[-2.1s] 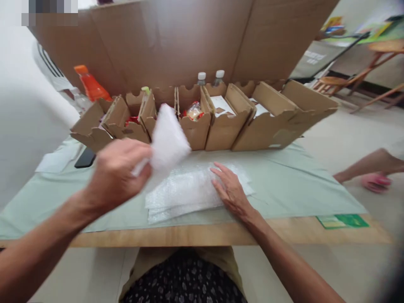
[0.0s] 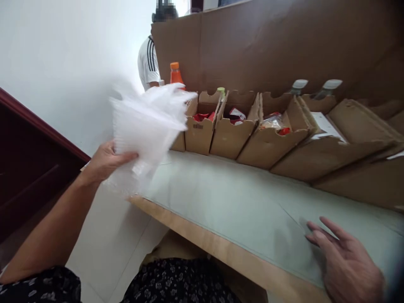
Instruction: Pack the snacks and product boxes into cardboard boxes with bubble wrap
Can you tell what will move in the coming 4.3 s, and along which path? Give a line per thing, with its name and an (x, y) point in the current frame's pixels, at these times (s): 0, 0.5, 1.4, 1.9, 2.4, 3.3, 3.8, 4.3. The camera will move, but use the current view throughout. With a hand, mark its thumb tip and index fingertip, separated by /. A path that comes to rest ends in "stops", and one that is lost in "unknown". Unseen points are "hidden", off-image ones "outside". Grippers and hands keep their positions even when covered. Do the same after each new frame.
stack of bubble wrap sheets: (145, 135) (138, 143) (142, 145) stops
cardboard box of snacks: outside outside outside outside outside outside (306, 184) (317, 182)
left hand: (140, 153)/(134, 148) (138, 142)/(127, 134) (172, 166)/(170, 145) (247, 208)/(248, 195) (247, 208)/(248, 196) (246, 207)/(248, 195) (231, 191)/(238, 177) (242, 206)/(250, 179)

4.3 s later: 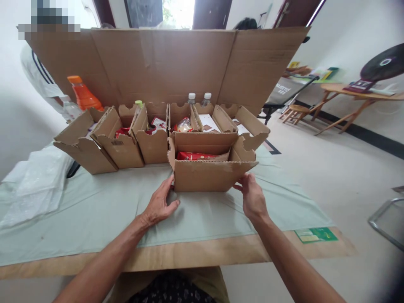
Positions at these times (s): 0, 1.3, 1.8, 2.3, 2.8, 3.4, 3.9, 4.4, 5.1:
bubble wrap strip: hidden (25, 187) (26, 181) (28, 223) (56, 271) (183, 213) (187, 213) (189, 213) (187, 218)
left hand: (176, 200)/(176, 175) (68, 199)/(71, 191) (23, 175)/(29, 175) (26, 195)/(23, 197) (44, 207)/(53, 214) (131, 203)/(128, 200) (169, 229)/(170, 205) (142, 212)/(141, 198) (133, 212)/(130, 197)

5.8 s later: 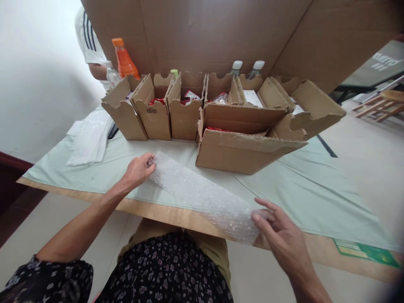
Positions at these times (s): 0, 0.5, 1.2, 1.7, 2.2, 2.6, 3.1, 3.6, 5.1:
cardboard box of snacks: (244, 141) (244, 141) (244, 141) (244, 141) (244, 141) (244, 141) (244, 141) (244, 141) (251, 148)
bubble wrap strip: (203, 198) (175, 202) (173, 177) (174, 175) (176, 177) (177, 177) (176, 184) (175, 185) (221, 149)
left hand: (153, 164)/(155, 161) (173, 176)/(177, 170) (156, 187)/(161, 174) (161, 204)/(165, 193) (162, 191)/(164, 183) (162, 185)/(165, 178) (161, 188)/(165, 178) (163, 179)/(165, 165) (210, 155)/(218, 150)
right hand: (251, 213)/(250, 199) (186, 255)/(178, 246) (187, 202)/(182, 192) (178, 199)/(174, 196) (179, 202)/(173, 196) (182, 189)/(179, 181) (181, 189)/(178, 182) (181, 184)/(179, 170) (230, 139)/(227, 139)

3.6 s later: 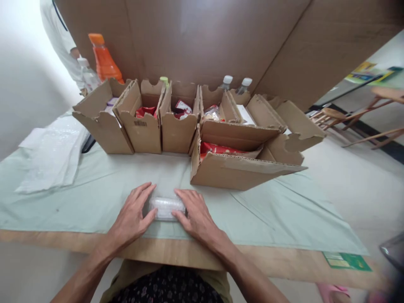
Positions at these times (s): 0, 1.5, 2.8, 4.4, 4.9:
cardboard box of snacks: (243, 157) (251, 168) (249, 169) (227, 193) (249, 201)
bubble wrap strip: (167, 207) (214, 176) hidden (338, 228) (338, 228)
left hand: (154, 205)/(156, 186) (210, 180)/(220, 175) (214, 182)/(221, 176) unknown
right hand: (175, 208)/(172, 192) (229, 159)/(227, 160) (217, 163)/(215, 174) (259, 219)/(256, 206) (314, 205)/(288, 186)

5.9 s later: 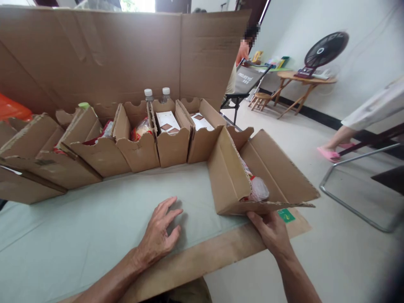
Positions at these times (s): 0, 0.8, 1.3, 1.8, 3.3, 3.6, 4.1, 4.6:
cardboard box of snacks: (256, 175) (253, 148) (235, 131) (229, 129) (216, 126) stops
cardboard box holding white product box: (203, 128) (203, 128) (203, 128) (203, 128) (251, 216) (239, 212) (155, 176) (166, 174)
left hand: (174, 227)/(183, 214) (236, 216)/(236, 180) (197, 254)/(208, 226) (200, 257)/(211, 234) (175, 209)/(159, 176) (189, 223)/(187, 192) (129, 205)/(119, 185) (133, 205)/(131, 195)
right hand: (246, 208)/(248, 205) (248, 179)/(252, 170) (231, 152)/(229, 143) (222, 150)/(221, 143) (340, 289)/(348, 249) (255, 259)/(260, 233) (187, 190)/(189, 167) (213, 156)/(220, 147)

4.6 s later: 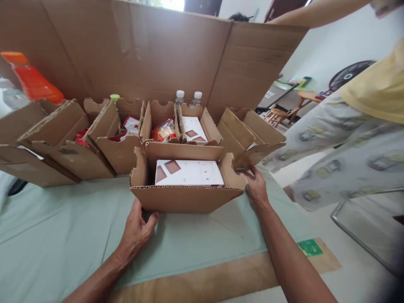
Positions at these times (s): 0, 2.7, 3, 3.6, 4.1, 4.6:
cardboard box holding white product box: (188, 181) (178, 176) stops
bubble wrap strip: hidden outside outside (111, 261) (90, 280) (86, 255)
left hand: (155, 210)/(152, 198) outside outside (111, 287)/(119, 270) outside (78, 288)/(77, 255)

